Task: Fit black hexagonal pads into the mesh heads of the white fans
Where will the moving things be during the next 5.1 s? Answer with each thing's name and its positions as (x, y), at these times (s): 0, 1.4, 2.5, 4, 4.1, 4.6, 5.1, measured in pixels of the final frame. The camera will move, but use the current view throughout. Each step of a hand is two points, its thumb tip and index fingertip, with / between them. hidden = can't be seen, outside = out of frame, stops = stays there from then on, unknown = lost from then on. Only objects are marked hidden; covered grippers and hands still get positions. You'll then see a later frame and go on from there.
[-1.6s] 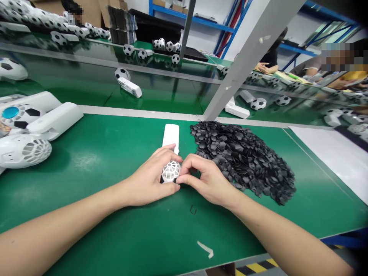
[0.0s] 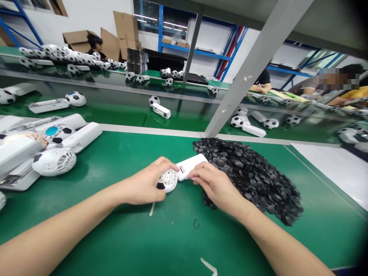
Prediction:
white soccer-ball fan: (178, 173) (181, 174) (151, 112) stops
white soccer-ball fan: (60, 103) (60, 103) (60, 103) (126, 104) (131, 104) (178, 164) (176, 179)
white soccer-ball fan: (67, 150) (67, 150) (77, 155) (95, 146) stops
left hand: (162, 192)/(179, 174) (176, 192)/(182, 176) (67, 181)/(85, 154) (134, 110)/(129, 106) (136, 109)/(129, 107) (168, 165)/(169, 154) (184, 191)/(183, 162)
right hand: (195, 178)/(187, 179) (179, 186)/(176, 189) (209, 164)/(204, 166) (205, 164)/(199, 164) (207, 162)/(201, 161) (206, 161)/(203, 161) (185, 187)/(190, 188)

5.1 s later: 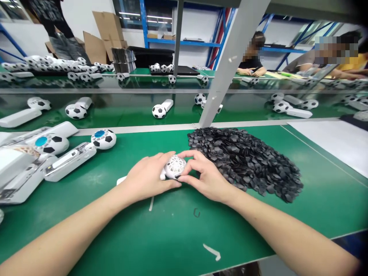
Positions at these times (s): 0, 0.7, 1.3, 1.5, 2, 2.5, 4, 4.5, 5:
white soccer-ball fan: (162, 170) (165, 164) (160, 158) (159, 159) (157, 159) (159, 160) (164, 159) stops
left hand: (180, 183)/(177, 155) (179, 178)/(179, 156) (158, 164)/(178, 153) (157, 166)/(178, 154) (181, 181)/(178, 156) (181, 182)/(178, 158) (168, 184)/(183, 164) (177, 185)/(182, 165) (176, 181)/(181, 169)
right hand: (181, 179)/(185, 179) (185, 166)/(188, 161) (191, 165)/(184, 163) (190, 170)/(181, 170) (183, 174)/(181, 176) (180, 177)/(185, 180) (188, 167)/(180, 164) (185, 175)/(183, 176) (179, 176)/(181, 177)

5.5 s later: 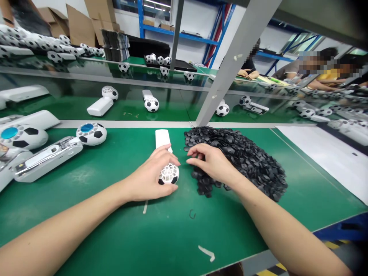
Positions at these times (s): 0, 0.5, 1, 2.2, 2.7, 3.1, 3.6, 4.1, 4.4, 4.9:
white soccer-ball fan: (166, 161) (166, 161) (172, 160) (224, 112) stops
white soccer-ball fan: (67, 149) (67, 149) (67, 149) (115, 156) (152, 166) (159, 167) (161, 168) (160, 167) (157, 164) (156, 165)
left hand: (175, 186)/(181, 169) (161, 184)/(174, 163) (173, 181)/(176, 168) (137, 164)/(135, 137) (152, 178)/(159, 152) (164, 174)/(170, 147) (174, 175)/(176, 153) (156, 170)/(175, 153) (152, 168)/(174, 153) (168, 181)/(175, 154)
right hand: (185, 163)/(187, 160) (185, 167)/(181, 165) (174, 174)/(175, 176) (196, 156)/(194, 158) (192, 159)/(188, 161) (185, 170)/(182, 170) (174, 176)/(179, 165) (195, 167)/(192, 165) (193, 165)/(190, 168) (186, 170)/(183, 173)

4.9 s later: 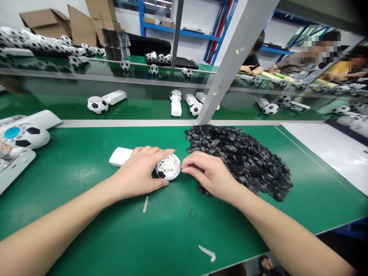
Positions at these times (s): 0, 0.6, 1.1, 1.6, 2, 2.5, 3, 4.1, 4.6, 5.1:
white soccer-ball fan: (154, 163) (153, 163) (155, 162) (163, 161) (161, 161) (163, 162) (164, 160) (166, 163) (166, 167) (169, 166)
left hand: (167, 180)/(175, 153) (177, 178)/(173, 155) (176, 177)/(175, 156) (172, 186)/(177, 157) (169, 190)/(177, 164) (161, 187)/(180, 168) (173, 184)/(178, 168) (168, 188)/(175, 171) (152, 189)/(173, 170) (159, 188)/(174, 170)
right hand: (185, 168)/(183, 172) (177, 172)/(179, 174) (174, 171)/(181, 169) (190, 153)/(187, 150) (184, 171)/(179, 172) (184, 178)/(177, 181) (177, 179)/(177, 181) (198, 155)/(195, 155) (193, 156)/(190, 156) (179, 172)/(176, 173)

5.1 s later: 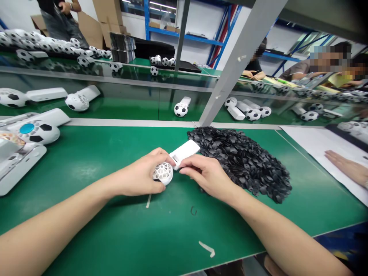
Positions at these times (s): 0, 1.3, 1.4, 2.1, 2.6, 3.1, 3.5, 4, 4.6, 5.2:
white soccer-ball fan: (173, 164) (172, 160) (173, 161) (167, 102) stops
white soccer-ball fan: (82, 99) (82, 99) (82, 99) (111, 102) (139, 134) (171, 165) (162, 172) (159, 172) (166, 174) (163, 169)
black hexagonal pad: hidden hidden hidden hidden hidden (195, 154) (188, 163) (174, 171) (176, 173) (173, 170)
left hand: (163, 184)/(177, 168) (169, 179)/(173, 170) (169, 179)/(173, 167) (122, 112)/(117, 103) (145, 143)/(142, 137) (173, 171)/(178, 146) (177, 172)/(175, 146) (179, 173)/(176, 149) (178, 174)/(178, 151) (176, 172)/(175, 147)
right hand: (182, 171)/(179, 171) (170, 173)/(178, 172) (170, 170)/(179, 168) (206, 153)/(202, 153) (193, 160)/(190, 159) (197, 154)/(194, 155) (191, 164)/(188, 165) (178, 171)/(180, 171) (178, 174)/(178, 153) (176, 169)/(176, 152)

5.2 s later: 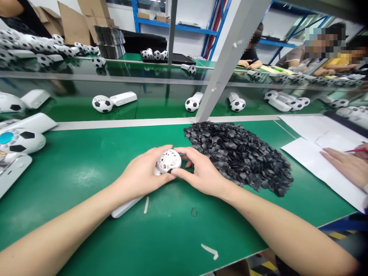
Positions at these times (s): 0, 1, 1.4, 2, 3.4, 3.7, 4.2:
white soccer-ball fan: (157, 174) (151, 166) (154, 160) (156, 159) (155, 158) (158, 157) (158, 158)
black hexagonal pad: (170, 172) (162, 172) (157, 172) (157, 170) (153, 172) hidden hidden
left hand: (173, 174)/(171, 147) (155, 170)/(168, 148) (149, 165)/(174, 152) (149, 162)/(173, 150) (174, 181)/(171, 155) (172, 179)/(173, 154) (175, 184)/(177, 160)
right hand: (173, 171)/(172, 152) (201, 143)/(200, 145) (190, 152)/(189, 153) (183, 154)/(182, 151) (189, 143)/(187, 141) (190, 143)/(188, 145) (172, 174)/(167, 178)

